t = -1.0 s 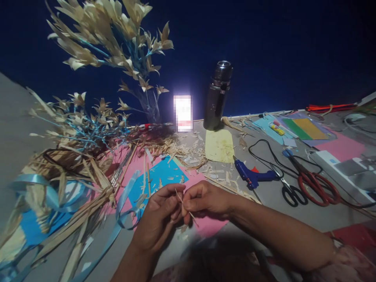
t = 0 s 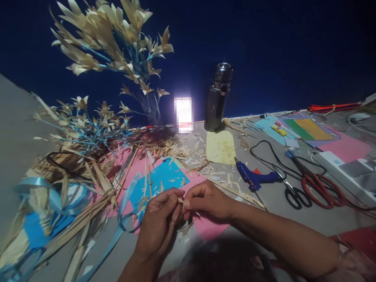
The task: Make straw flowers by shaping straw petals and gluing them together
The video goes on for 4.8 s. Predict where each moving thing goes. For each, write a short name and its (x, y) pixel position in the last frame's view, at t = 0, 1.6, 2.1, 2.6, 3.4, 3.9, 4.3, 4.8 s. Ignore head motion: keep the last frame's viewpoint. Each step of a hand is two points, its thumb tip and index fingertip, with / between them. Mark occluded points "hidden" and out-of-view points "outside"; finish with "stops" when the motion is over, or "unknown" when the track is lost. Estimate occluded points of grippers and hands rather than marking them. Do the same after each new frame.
thin straw strip: (183, 201) (190, 218) hidden hidden (186, 201) (181, 201) (184, 185) (187, 191)
left hand: (180, 192)/(184, 193) (185, 201)/(180, 208) unknown
right hand: (181, 206)/(186, 214) (182, 215)/(176, 219) (185, 236)/(184, 215) (181, 219)/(181, 222) (185, 211)/(186, 218) (180, 215)/(189, 208) (188, 188)/(191, 184) (187, 192)/(190, 189)

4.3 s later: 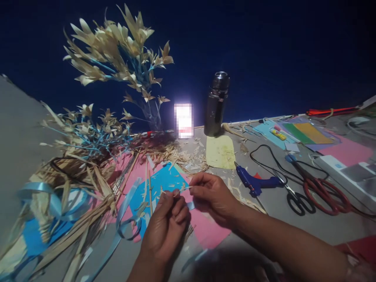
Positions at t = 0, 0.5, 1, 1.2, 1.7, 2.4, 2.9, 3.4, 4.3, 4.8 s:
thin straw strip: (184, 190) (186, 196) (183, 191) (188, 204) (178, 203) (184, 194) (183, 198) (185, 195) (183, 199) (184, 199)
left hand: (173, 189)/(171, 195) (181, 192)/(177, 200) (179, 196)/(177, 204) (177, 198)/(176, 193) (172, 199)/(170, 202) (183, 203)/(186, 205) (182, 194)/(178, 197) (184, 198)/(180, 196) (182, 196)/(178, 199) (182, 199)/(182, 203)
right hand: (187, 192)/(190, 189) (186, 197)/(189, 194) (187, 189)/(191, 190) (184, 201)/(188, 196) (183, 207)/(186, 203) (185, 195)/(184, 200) (181, 204)/(182, 204) (183, 199)/(183, 200) (181, 201)/(183, 203) (182, 202)/(184, 204)

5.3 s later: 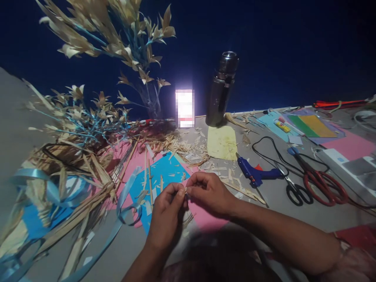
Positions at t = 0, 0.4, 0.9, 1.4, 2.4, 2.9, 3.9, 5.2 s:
thin straw strip: (186, 190) (186, 190) (183, 192) (186, 196) (177, 197) (181, 193) (182, 194) (185, 196)
right hand: (185, 191)/(187, 193) (185, 191)/(188, 193) (181, 194)/(186, 195) (187, 193)/(182, 197) (185, 199)/(185, 203) (190, 192)/(188, 197) (183, 198)/(187, 204) (182, 196)/(181, 196)

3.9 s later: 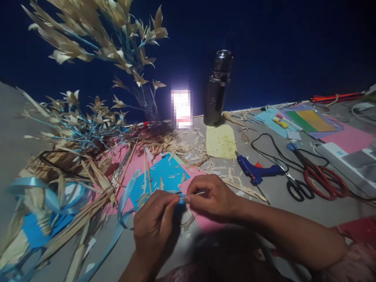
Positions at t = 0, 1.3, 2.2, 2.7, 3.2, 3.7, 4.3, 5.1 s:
thin straw strip: (182, 196) (185, 197) (185, 198) (185, 195) (186, 193) (187, 195) (189, 196) (189, 182)
left hand: (174, 199)/(181, 203) (185, 198)/(186, 198) (184, 197)/(185, 208) (188, 195)/(185, 203) (186, 194)/(186, 201) (186, 191)/(188, 198) (189, 196)/(185, 204) (193, 188)/(190, 192)
right hand: (183, 200)/(187, 205) (182, 198)/(181, 198) (187, 197)/(186, 197) (184, 198)/(185, 196) (185, 193)/(188, 195) (187, 188)/(190, 191) (186, 201)/(187, 191) (191, 186)/(189, 188)

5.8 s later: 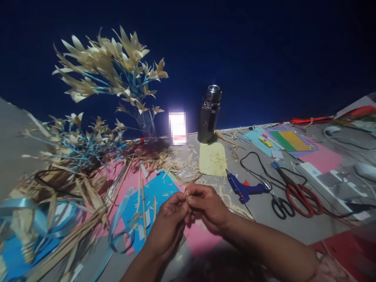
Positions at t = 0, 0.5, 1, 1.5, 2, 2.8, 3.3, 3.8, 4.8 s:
thin straw strip: (187, 197) (185, 197) (189, 200) (206, 153) hidden hidden hidden hidden hidden
small pale straw petal: hidden hidden hidden hidden hidden (193, 194) (192, 193) (206, 201) (199, 196)
left hand: (191, 202)/(189, 202) (186, 203)/(182, 203) (188, 206)/(187, 212) (178, 193)/(177, 199) (177, 195)/(176, 202) (192, 197)/(187, 198) (198, 198)/(191, 201) (203, 202)/(199, 205) (199, 194)/(191, 197)
right hand: (186, 199)/(185, 199) (186, 200)/(184, 196) (183, 204)/(183, 211) (200, 157)/(198, 158) (191, 151)/(192, 147) (205, 198)/(198, 201) (205, 201)/(200, 204) (206, 196)/(208, 201) (247, 190)/(238, 184)

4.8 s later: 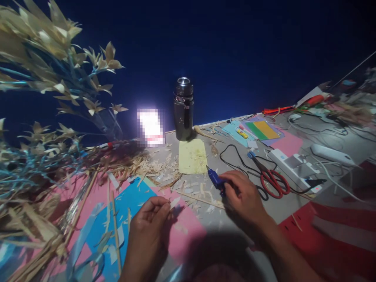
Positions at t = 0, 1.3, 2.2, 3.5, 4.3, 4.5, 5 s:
small pale straw petal: (175, 203) (176, 195) (175, 194) (178, 193) (173, 189) (160, 194) (164, 195)
blue hot glue gun: (219, 183) (210, 203) (208, 204) (214, 184) stops
left hand: (174, 202)/(167, 206) (172, 193)/(170, 196) (171, 193)/(168, 196) (178, 197)/(172, 199) (172, 195)/(169, 201) (155, 194)/(152, 199) (166, 198)/(164, 203)
right hand: (224, 186)/(216, 181) (205, 219)/(210, 206) (203, 211)/(210, 207) (203, 198)/(199, 201) unknown

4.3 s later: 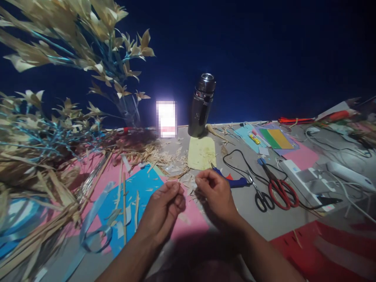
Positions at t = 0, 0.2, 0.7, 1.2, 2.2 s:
small pale straw petal: (184, 179) (172, 182) (174, 185) (184, 199) (191, 207)
small pale straw petal: hidden hidden hidden (193, 193) (192, 203)
left hand: (183, 185)/(178, 190) (168, 181)/(163, 186) (176, 187)/(172, 192) (182, 196)/(178, 195) (188, 208)/(185, 209)

